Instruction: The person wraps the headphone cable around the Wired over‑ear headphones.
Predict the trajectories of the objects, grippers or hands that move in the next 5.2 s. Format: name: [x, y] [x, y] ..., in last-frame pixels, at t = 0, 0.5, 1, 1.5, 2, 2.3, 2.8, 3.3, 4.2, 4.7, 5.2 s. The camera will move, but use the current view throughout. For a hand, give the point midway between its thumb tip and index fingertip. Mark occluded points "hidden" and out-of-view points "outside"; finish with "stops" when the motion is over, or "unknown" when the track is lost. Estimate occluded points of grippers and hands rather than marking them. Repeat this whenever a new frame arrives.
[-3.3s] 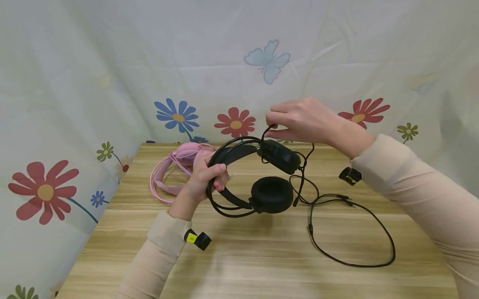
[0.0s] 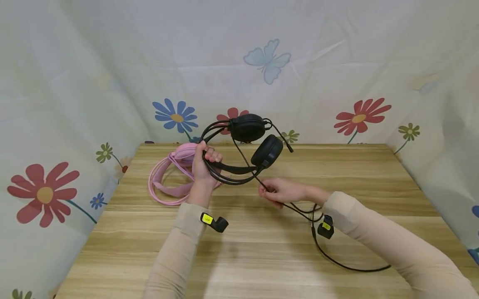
black wired over-ear headphones: [243, 149] [233, 153] [240, 160] [245, 165] [247, 169] [247, 170] [257, 180] [259, 184] [262, 190] [265, 182] [266, 166]
left hand: [210, 147] [204, 151] [212, 151] [216, 155] [218, 159] [218, 160] [229, 169] [229, 172] [222, 176] [217, 172] [218, 159]
right hand: [265, 195] [286, 194] [293, 169] [290, 151] [293, 144] [292, 140] [288, 132] [283, 137] [281, 151] unknown

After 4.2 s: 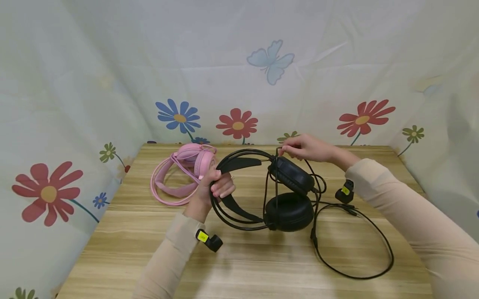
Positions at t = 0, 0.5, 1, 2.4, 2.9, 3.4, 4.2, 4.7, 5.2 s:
black wired over-ear headphones: [264, 191] [267, 183] [268, 167] [247, 155] [241, 156] [239, 156] [254, 166] [260, 171] [263, 176]
left hand: [224, 177] [219, 172] [221, 160] [213, 153] [213, 153] [214, 153] [230, 160] [233, 163] [233, 166]

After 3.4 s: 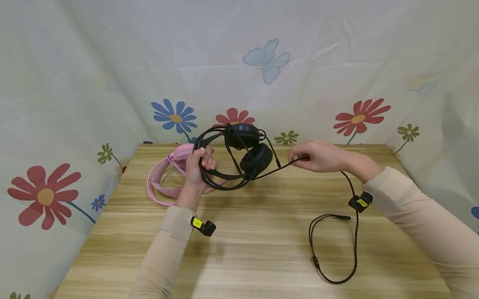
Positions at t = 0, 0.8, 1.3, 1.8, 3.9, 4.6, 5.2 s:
black wired over-ear headphones: [235, 157] [249, 166] [255, 172] [258, 176] [259, 152] [244, 147] [239, 150]
left hand: [210, 154] [225, 161] [228, 163] [228, 167] [214, 151] stops
right hand: [295, 164] [284, 137] [275, 133] [275, 132] [262, 180] [270, 193] [280, 174]

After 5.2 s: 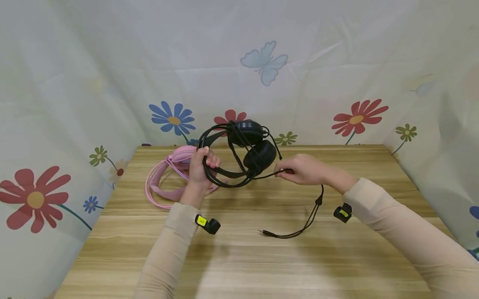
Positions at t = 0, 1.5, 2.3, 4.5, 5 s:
black wired over-ear headphones: [239, 153] [257, 175] [264, 184] [261, 166] [253, 158]
left hand: [212, 154] [230, 171] [228, 175] [210, 164] [210, 161]
right hand: [280, 176] [281, 143] [278, 142] unknown

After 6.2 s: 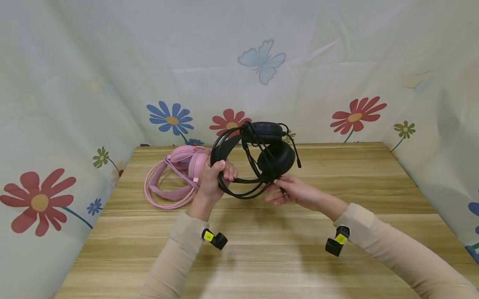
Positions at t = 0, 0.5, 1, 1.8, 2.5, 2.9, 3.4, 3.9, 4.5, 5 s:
black wired over-ear headphones: [254, 159] [260, 158] [262, 160] [270, 164] [278, 166] [280, 168] [281, 170] stops
left hand: [230, 168] [243, 174] [252, 183] [264, 189] [270, 190] [274, 191] [274, 192] [274, 194] [273, 198] unknown
right hand: [273, 181] [275, 176] [281, 171] [296, 169] [304, 170] [305, 170] [304, 173] [305, 177] [307, 174] unknown

